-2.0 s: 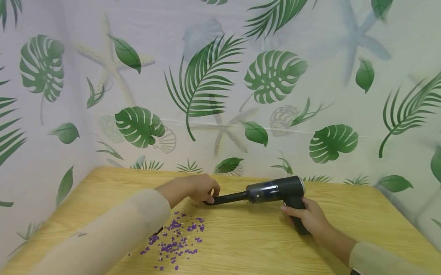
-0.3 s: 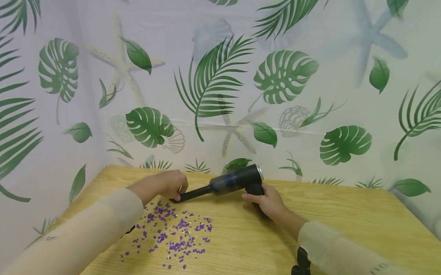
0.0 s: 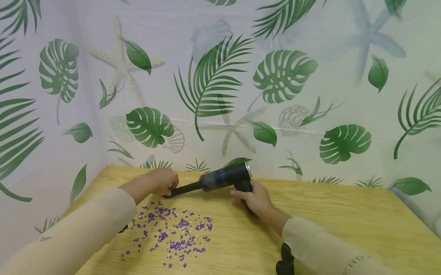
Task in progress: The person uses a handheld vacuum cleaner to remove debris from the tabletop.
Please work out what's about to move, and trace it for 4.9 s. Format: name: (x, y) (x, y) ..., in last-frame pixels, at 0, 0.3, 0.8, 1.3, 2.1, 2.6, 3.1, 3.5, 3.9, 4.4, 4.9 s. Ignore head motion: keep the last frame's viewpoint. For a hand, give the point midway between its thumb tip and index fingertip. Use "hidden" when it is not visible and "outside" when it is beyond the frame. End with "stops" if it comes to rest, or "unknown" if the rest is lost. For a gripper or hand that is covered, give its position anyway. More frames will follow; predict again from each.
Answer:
black handheld vacuum cleaner: (221, 178) (208, 181) (223, 181) (237, 183) (259, 189) (272, 192) (257, 195) (247, 192) (236, 187) (221, 187) (208, 186)
left hand: (181, 190) (170, 195) (181, 197) (195, 198) (215, 205) (223, 211) (212, 214) (201, 212) (191, 207) (178, 204) (167, 203)
right hand: (241, 186) (231, 186) (244, 188) (257, 189) (278, 194) (290, 200) (279, 200) (268, 198) (258, 195) (245, 192) (232, 191)

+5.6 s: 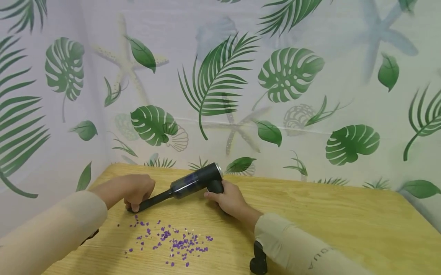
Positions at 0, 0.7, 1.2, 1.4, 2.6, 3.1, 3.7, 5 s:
black handheld vacuum cleaner: (192, 183) (198, 181) (193, 187) (216, 184) (228, 187) (245, 192) (264, 194) (276, 202)
left hand: (153, 202) (156, 208) (153, 215) (171, 206) (182, 212) (198, 218) (216, 221) (226, 226)
right hand: (218, 188) (222, 185) (221, 189) (238, 189) (250, 190) (266, 193) (285, 195) (299, 208)

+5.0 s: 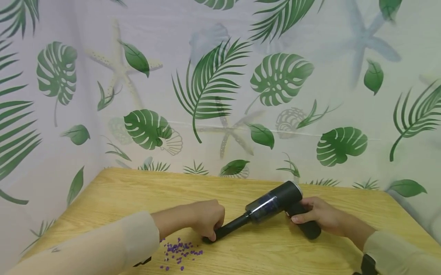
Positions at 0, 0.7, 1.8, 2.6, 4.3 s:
black handheld vacuum cleaner: (269, 204) (249, 206) (246, 211) (240, 203) (187, 206)
left hand: (220, 229) (203, 233) (201, 245) (196, 225) (144, 234)
right hand: (292, 209) (272, 209) (271, 212) (265, 205) (219, 204)

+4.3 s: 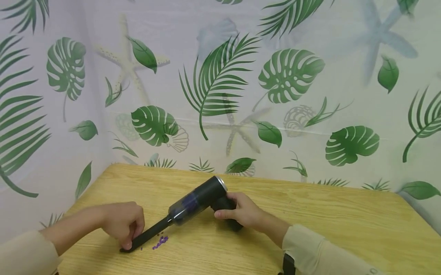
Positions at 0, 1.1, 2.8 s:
black handheld vacuum cleaner: (193, 203) (213, 195) (266, 201)
left hand: (150, 229) (174, 224) (222, 197)
right hand: (225, 201) (240, 197) (293, 214)

